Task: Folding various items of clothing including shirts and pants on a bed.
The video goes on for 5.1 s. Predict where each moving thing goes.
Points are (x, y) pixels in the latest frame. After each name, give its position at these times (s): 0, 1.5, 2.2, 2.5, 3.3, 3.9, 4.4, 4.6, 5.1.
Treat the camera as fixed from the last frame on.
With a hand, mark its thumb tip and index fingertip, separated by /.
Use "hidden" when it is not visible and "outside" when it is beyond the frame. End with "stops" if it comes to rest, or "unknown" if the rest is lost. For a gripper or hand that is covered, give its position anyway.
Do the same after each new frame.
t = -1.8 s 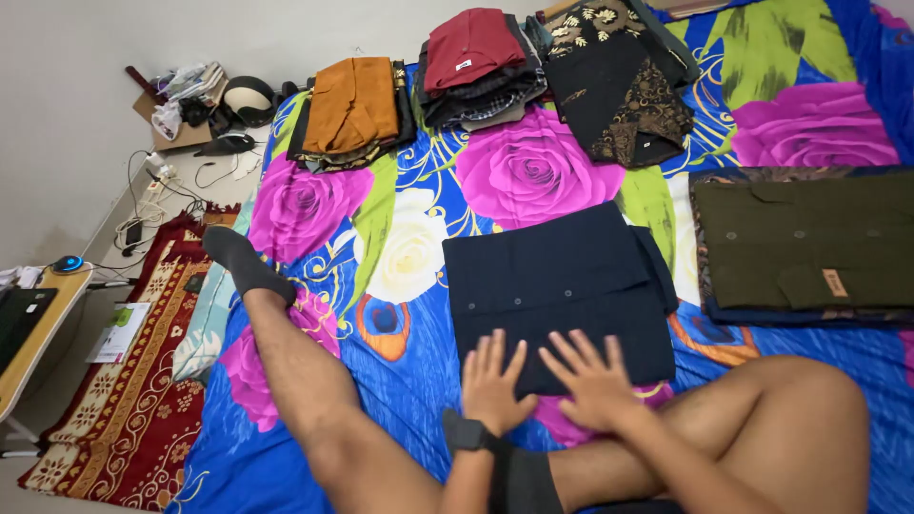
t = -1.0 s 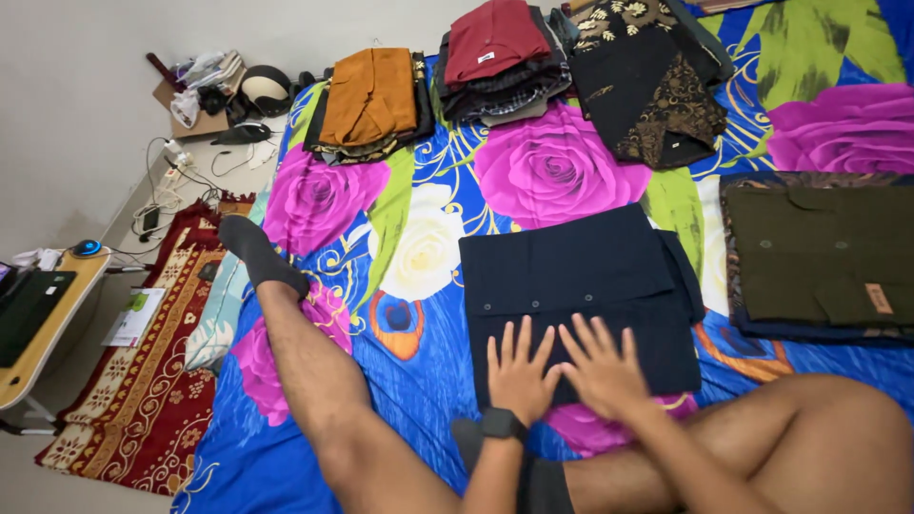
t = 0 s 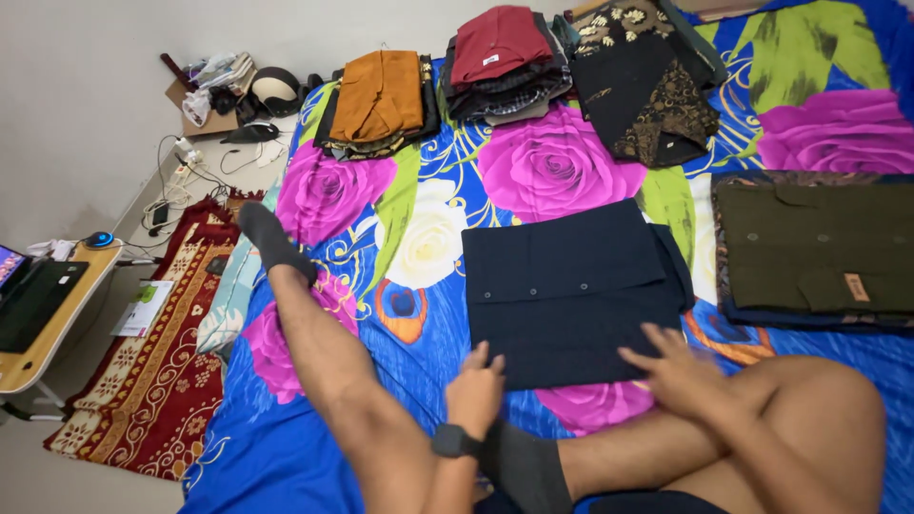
left hand: (500, 372)/(492, 357) (552, 353)/(538, 319) (547, 347)/(516, 309) (517, 276)/(494, 253) (516, 244)/(506, 219) (512, 248)/(503, 218) (510, 257)/(492, 229) (510, 260)/(495, 231) (475, 294)/(446, 275)
right hand: (645, 382)/(618, 350) (562, 355)/(567, 315) (581, 336)/(595, 300) (569, 279)/(586, 246) (523, 252)/(520, 226) (540, 250)/(536, 221) (569, 251)/(579, 217) (562, 253)/(566, 221) (611, 297)/(632, 261)

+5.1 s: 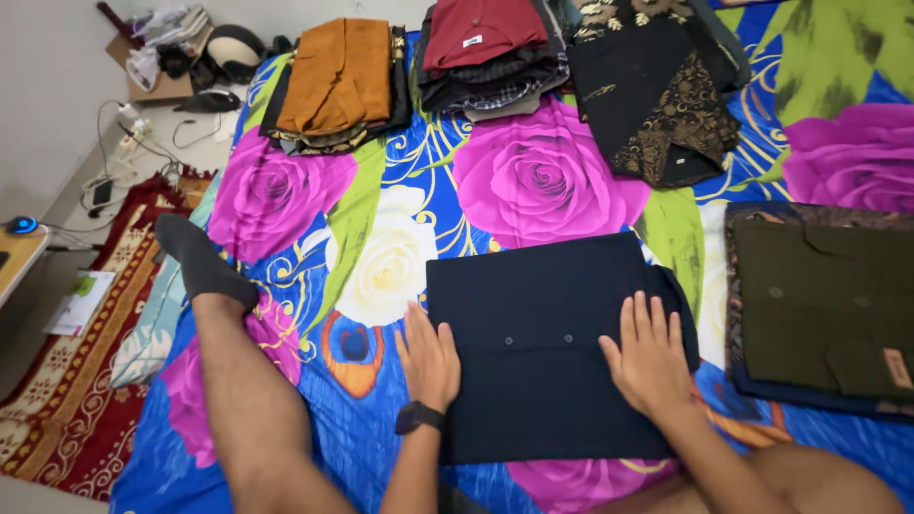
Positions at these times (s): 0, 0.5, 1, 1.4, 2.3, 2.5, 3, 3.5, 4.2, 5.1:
navy blue button-up shirt: (557, 347) (557, 347) (560, 346) (561, 340) (592, 444) (572, 379) (576, 365) stops
left hand: (447, 328)/(416, 304) (496, 427)/(485, 385) (483, 439)/(484, 411) (468, 436)/(474, 417) (388, 372)/(398, 349) (416, 292)/(400, 268) (521, 327)/(503, 291) (478, 302)/(459, 272) (475, 310)/(454, 276) (544, 431)/(525, 387)
right hand: (603, 339)/(629, 299) (584, 427)/(575, 387) (631, 416)/(624, 386) (651, 401)/(648, 392) (749, 309)/(753, 315) (648, 237)/(671, 208) (526, 323)/(520, 290) (579, 278)/(588, 248) (629, 284)/(637, 252) (562, 421)/(569, 370)

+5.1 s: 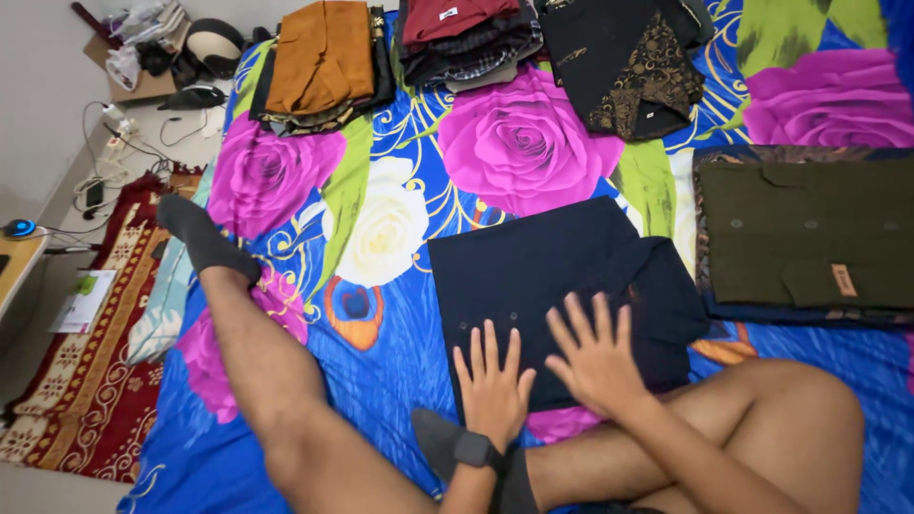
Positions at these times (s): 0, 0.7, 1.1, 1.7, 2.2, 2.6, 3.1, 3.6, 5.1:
left hand: (532, 370)/(514, 331) (530, 384)/(513, 346) (527, 384)/(511, 345) (518, 379)/(499, 345) (517, 389)/(500, 350) (517, 387)/(500, 348) (513, 386)/(494, 349) (534, 383)/(519, 381) (464, 327)/(461, 310)
right hand: (549, 362)/(554, 313) (538, 385)/(545, 336) (538, 383)/(542, 332) (537, 382)/(541, 333) (542, 376)/(541, 329) (612, 372)/(602, 348) (562, 370)/(582, 366) (548, 382)/(565, 370) (643, 297)/(659, 296)

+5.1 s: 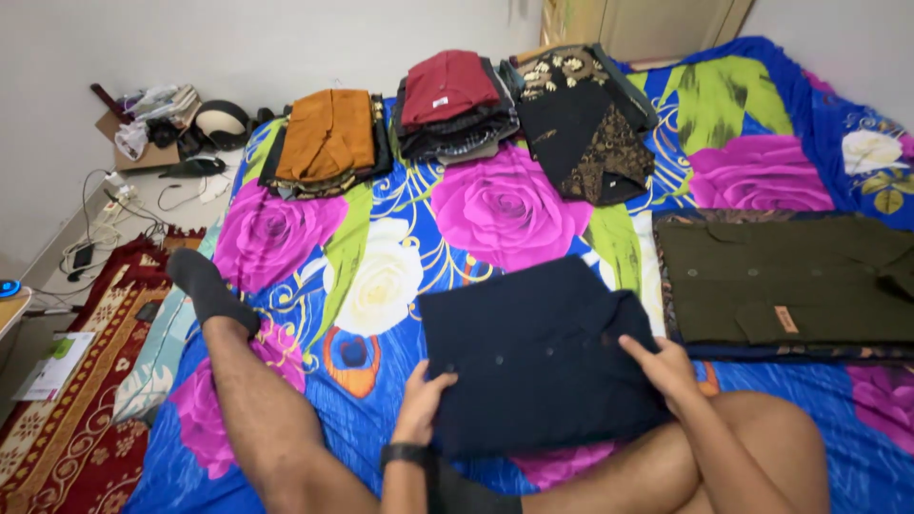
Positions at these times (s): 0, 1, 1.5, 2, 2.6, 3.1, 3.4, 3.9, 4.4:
navy blue button-up shirt: (546, 357) (788, 262) (805, 259) stops
black shirt with gold batik panel and cuffs: (586, 140) (586, 140) (586, 140) (586, 140) (572, 162) (641, 335) (654, 391) (666, 482) outside
left hand: (454, 376)/(450, 360) (668, 251)/(658, 231) (651, 309)/(650, 287) (498, 293)/(482, 270) (495, 294)/(477, 270) (550, 346)/(512, 300) (641, 429)/(613, 342) (628, 444)/(633, 462) outside/(697, 463)
right hand: (622, 343)/(637, 343) (894, 243)/(910, 243) (697, 296)/(717, 256) (570, 283)/(588, 244) (567, 225)/(575, 228) (790, 302)/(736, 298) (793, 426)/(723, 347) (734, 455)/(771, 400) (829, 449)/(810, 388)

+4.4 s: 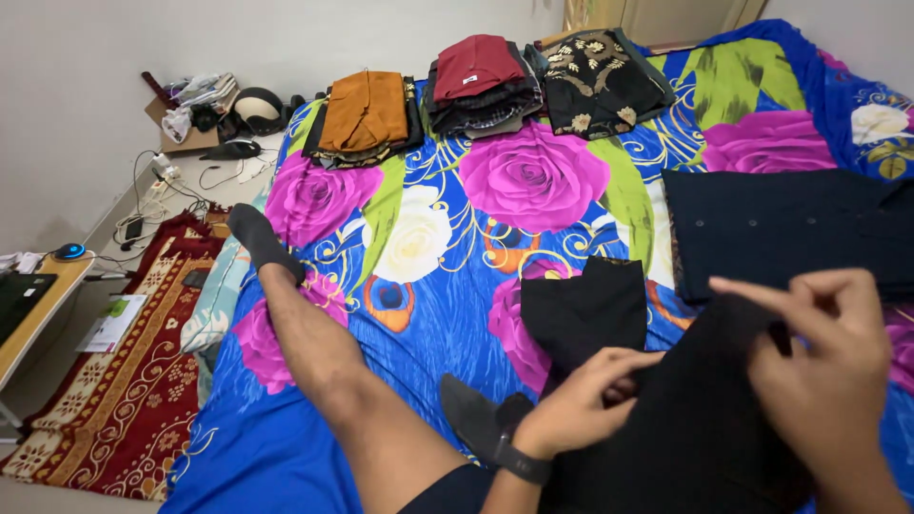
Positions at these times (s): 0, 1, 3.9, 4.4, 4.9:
black shirt with gold batik panel and cuffs: (671, 414) (618, 410) (277, 345) (485, 238) (496, 264)
left hand: (638, 407)/(660, 360) (544, 335)/(534, 335) (287, 173)/(272, 165) (377, 204)/(373, 179) (353, 363)/(359, 315)
right hand: (756, 329)/(739, 279) (678, 322)/(671, 290) unknown

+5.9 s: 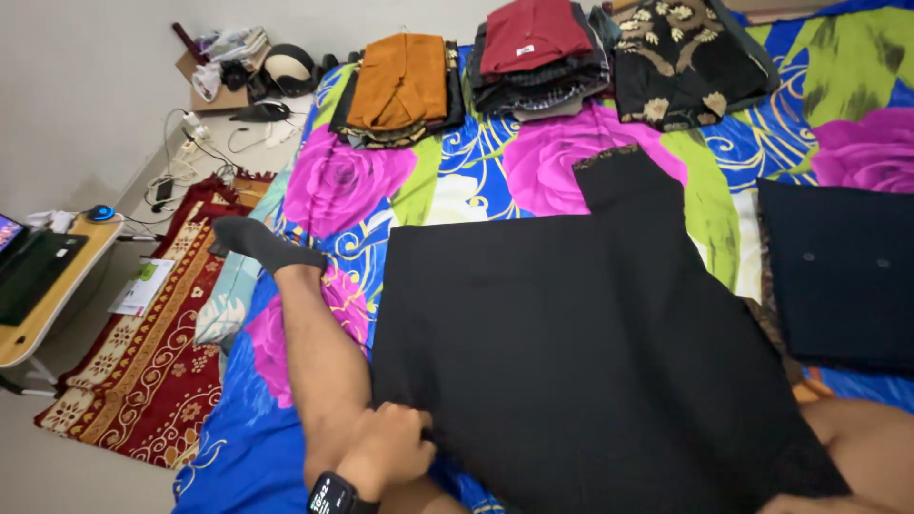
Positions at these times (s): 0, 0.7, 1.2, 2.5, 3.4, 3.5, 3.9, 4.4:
left hand: (428, 438)/(427, 426) (475, 362)/(458, 328) (540, 291)/(531, 261) (450, 266)/(431, 237) (555, 302)/(550, 269) (530, 315)/(520, 280) (450, 327)/(428, 301) (477, 361)/(453, 325)
right hand: (831, 482)/(814, 457) (725, 319)/(751, 319) (577, 286)/(580, 257) (552, 274)/(558, 244) (563, 316)/(566, 278) (577, 321)/(581, 280) (658, 325)/(676, 290) (708, 392)/(717, 345)

